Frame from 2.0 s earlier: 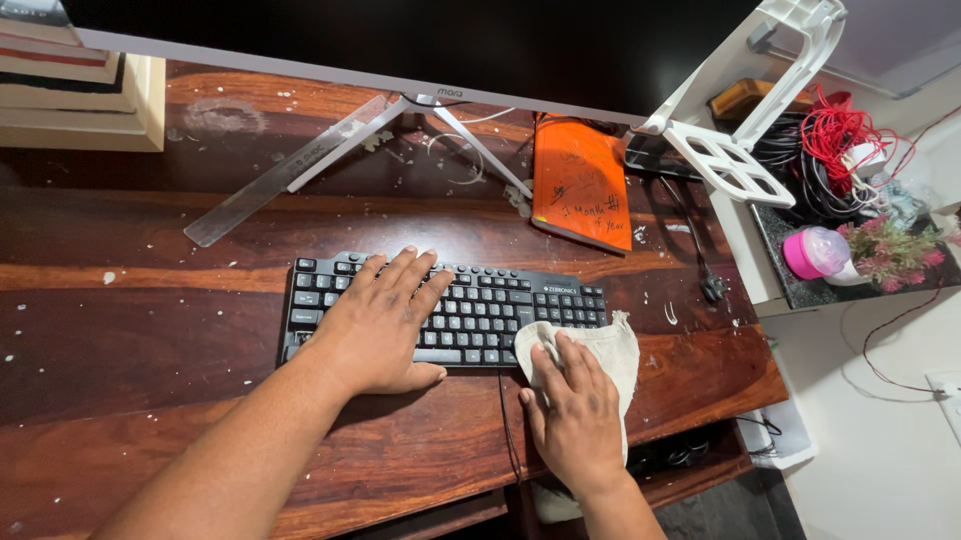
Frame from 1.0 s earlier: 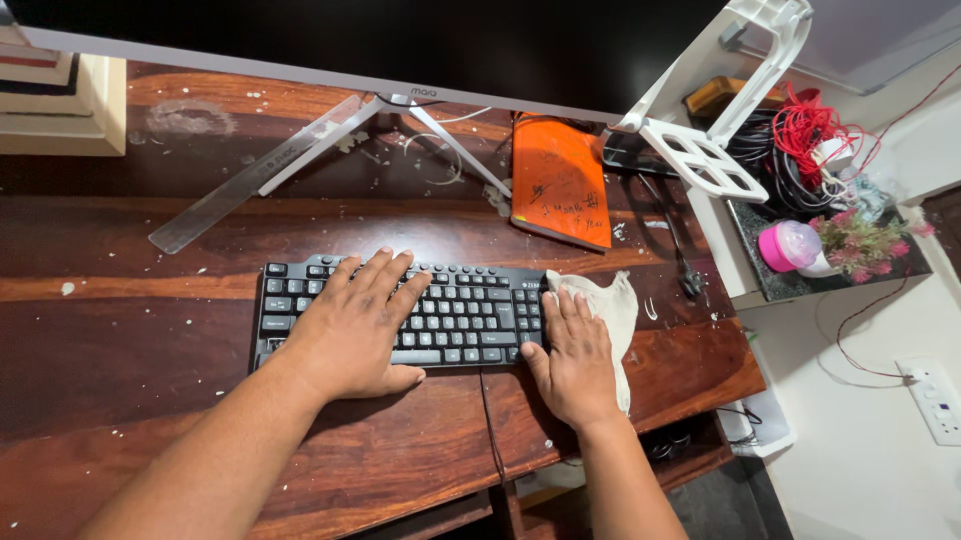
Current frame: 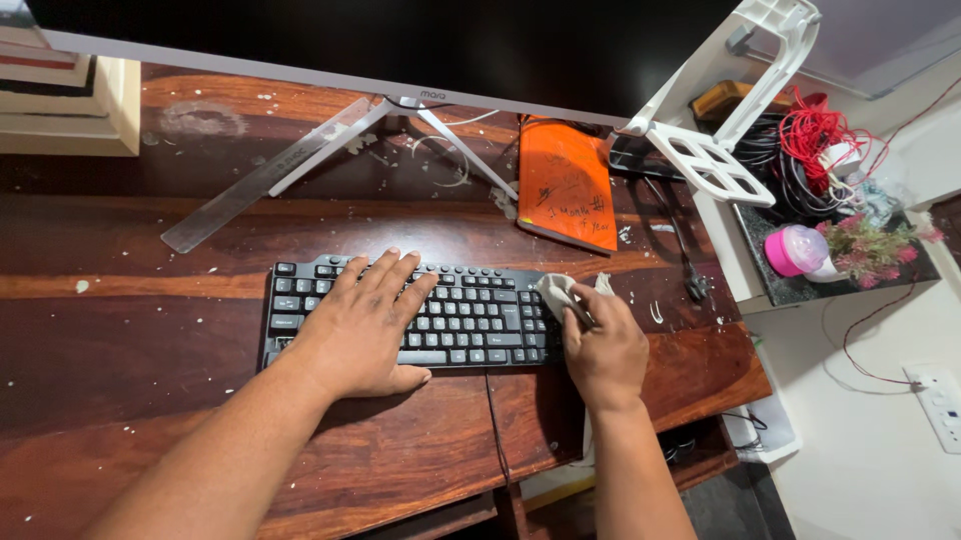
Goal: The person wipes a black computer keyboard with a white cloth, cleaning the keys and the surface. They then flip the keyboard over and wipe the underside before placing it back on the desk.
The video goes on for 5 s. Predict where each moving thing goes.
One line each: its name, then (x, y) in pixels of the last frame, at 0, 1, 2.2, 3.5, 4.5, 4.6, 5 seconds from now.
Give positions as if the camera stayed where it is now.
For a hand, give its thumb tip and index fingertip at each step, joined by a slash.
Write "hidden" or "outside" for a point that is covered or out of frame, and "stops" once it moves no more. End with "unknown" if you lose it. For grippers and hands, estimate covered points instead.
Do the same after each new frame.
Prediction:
white cloth: (578, 303) (586, 395) (579, 343) (573, 400) (586, 409) (586, 409) (578, 406)
right hand: (569, 308)/(578, 285) (551, 361)/(554, 344) (495, 346)/(496, 339) (543, 268)/(551, 266) (631, 313)/(619, 310) (628, 309)/(617, 306) (621, 303)/(610, 300)

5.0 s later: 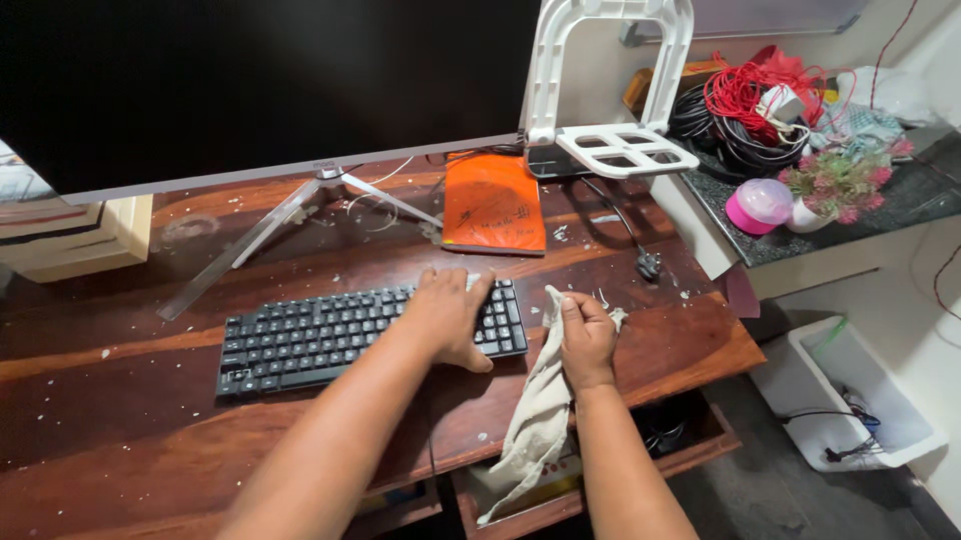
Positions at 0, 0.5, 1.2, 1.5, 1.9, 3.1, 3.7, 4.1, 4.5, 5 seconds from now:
black computer keyboard: (375, 336) (105, 301) (64, 509) (210, 417) (328, 350) (370, 345) (360, 347) stops
white cloth: (539, 408) (536, 400) (390, 427) (405, 424) (420, 465) (376, 463) (367, 521) (399, 473) (384, 413) (329, 399)
left hand: (486, 373)/(487, 268) (125, 402)/outside outside outside/(50, 498) (207, 459)/(202, 426) (252, 467)/(222, 436) (337, 512)/(350, 494) (128, 391)/(119, 379) (228, 424)/(169, 350) (258, 498)/(195, 382)
right hand: (565, 300)/(557, 300) (565, 295)/(559, 293) (278, 510)/(278, 431) (325, 443)/(329, 438) (375, 411)/(373, 408) (293, 479)/(287, 464) (322, 446)/(318, 427) (411, 387)/(411, 372) (404, 331)/(412, 310) (221, 455)/(214, 389)

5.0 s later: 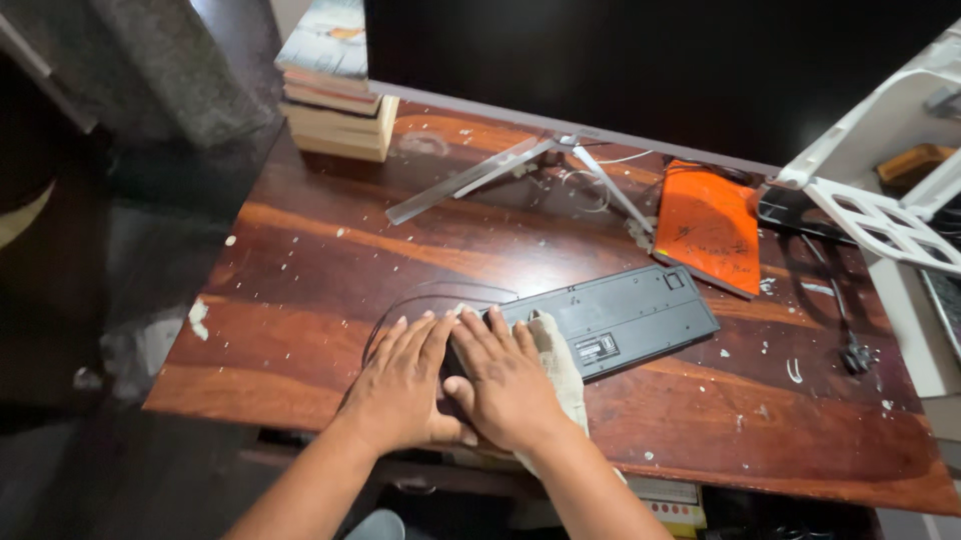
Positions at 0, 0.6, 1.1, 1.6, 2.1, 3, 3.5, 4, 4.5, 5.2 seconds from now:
black computer keyboard: (586, 330) (577, 341) (574, 342) (579, 344) (571, 346) (576, 353) (573, 349) (582, 368) (581, 370) (576, 376)
white cloth: (557, 375) (667, 398) (656, 378) (667, 384) (691, 402) (706, 384) (695, 417) (739, 440) (726, 458) (749, 457)
left hand: (467, 438)/(447, 314) (474, 430)/(451, 309) (475, 426)/(453, 314) (478, 429)/(459, 314) (474, 428)/(456, 318) (470, 429)/(462, 320) stops
right hand: (450, 387)/(456, 326) (579, 360)/(602, 310) (538, 369)/(561, 311) (539, 375)/(563, 318) (610, 328)/(629, 287) (590, 340)/(604, 302) (655, 297)/(682, 271) (652, 372)/(679, 334) (748, 344)/(747, 327) (714, 382)/(720, 360)

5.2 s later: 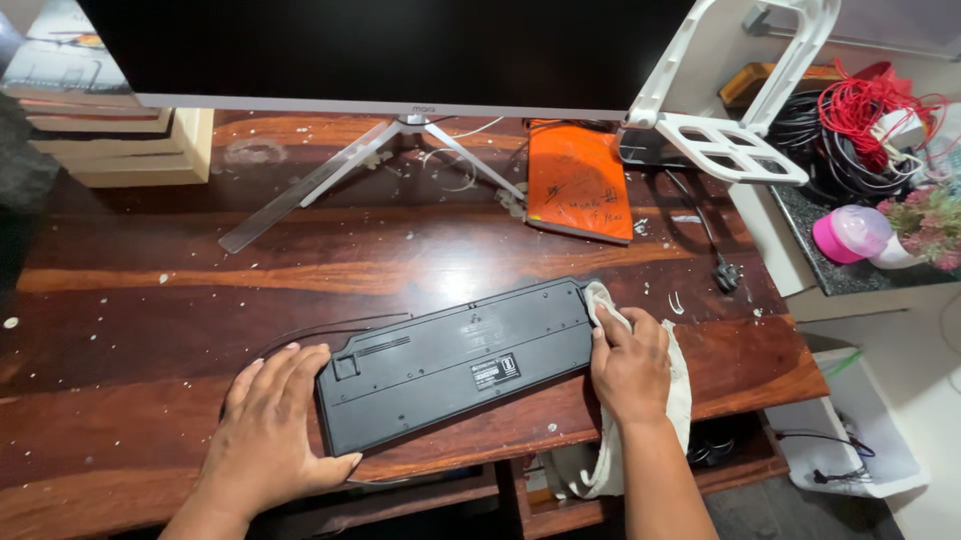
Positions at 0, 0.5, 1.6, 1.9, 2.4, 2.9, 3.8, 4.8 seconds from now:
white cloth: (638, 397) (614, 413) (479, 441) (488, 435) (469, 438) (515, 418) (466, 437) (542, 447)
right hand: (598, 334)/(599, 311) (520, 394)/(520, 380) (439, 437)/(427, 419) (424, 446)/(406, 426) (344, 442)/(330, 418) (447, 384)/(441, 350) (338, 441)/(323, 406) (485, 403)/(484, 395)

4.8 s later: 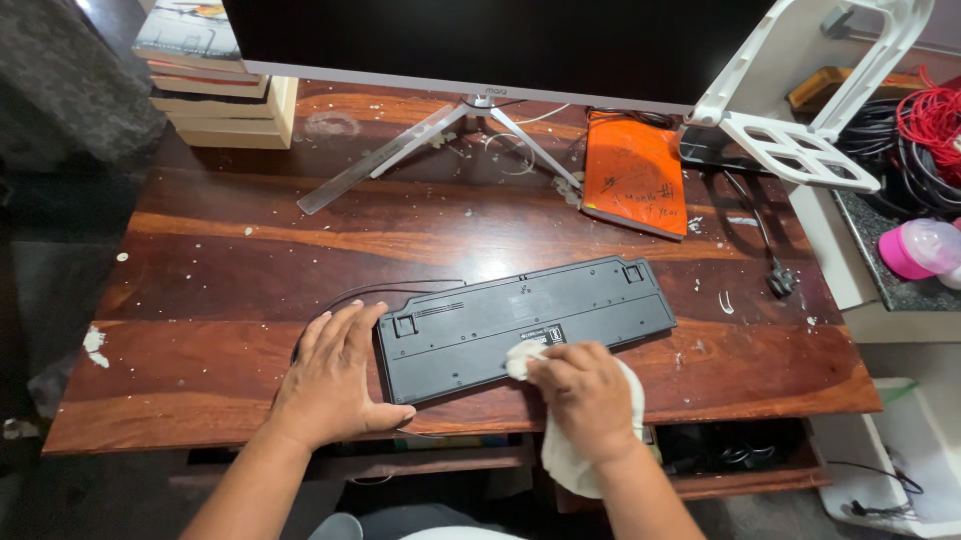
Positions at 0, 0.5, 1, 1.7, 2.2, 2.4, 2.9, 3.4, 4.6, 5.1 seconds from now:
white cloth: (586, 420) (592, 422) (546, 417) (633, 411) (670, 403) (667, 401) (627, 400) (661, 381) (669, 376) (661, 366)
right hand: (533, 374)/(533, 366) (541, 372)/(541, 371) (432, 407)/(431, 407) (622, 340)/(623, 334) (670, 326)/(664, 315) (664, 315)/(658, 305) (586, 329)/(578, 316) (642, 284)/(643, 272) (636, 302)/(638, 290) (585, 284)/(578, 285)

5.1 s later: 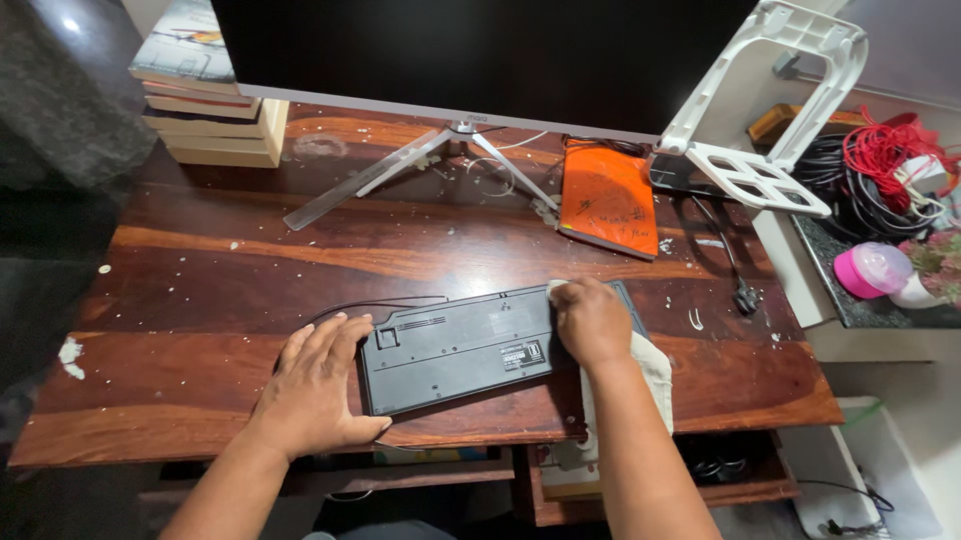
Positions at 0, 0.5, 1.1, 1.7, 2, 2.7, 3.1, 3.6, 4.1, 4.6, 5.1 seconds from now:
white cloth: (634, 375) (615, 370) (544, 364) (511, 370) (509, 393) (541, 418) (578, 434) (638, 422) (605, 414) (641, 403) (633, 404)
right hand: (562, 297)/(555, 298) (532, 293)/(526, 292) (436, 312)/(423, 314) (393, 342)/(371, 330) (381, 428)/(364, 390) (427, 404)/(429, 397) (551, 362)/(555, 358) (624, 342)/(634, 343) (560, 342)/(559, 330) (632, 326)/(650, 305) (632, 329)/(647, 310)

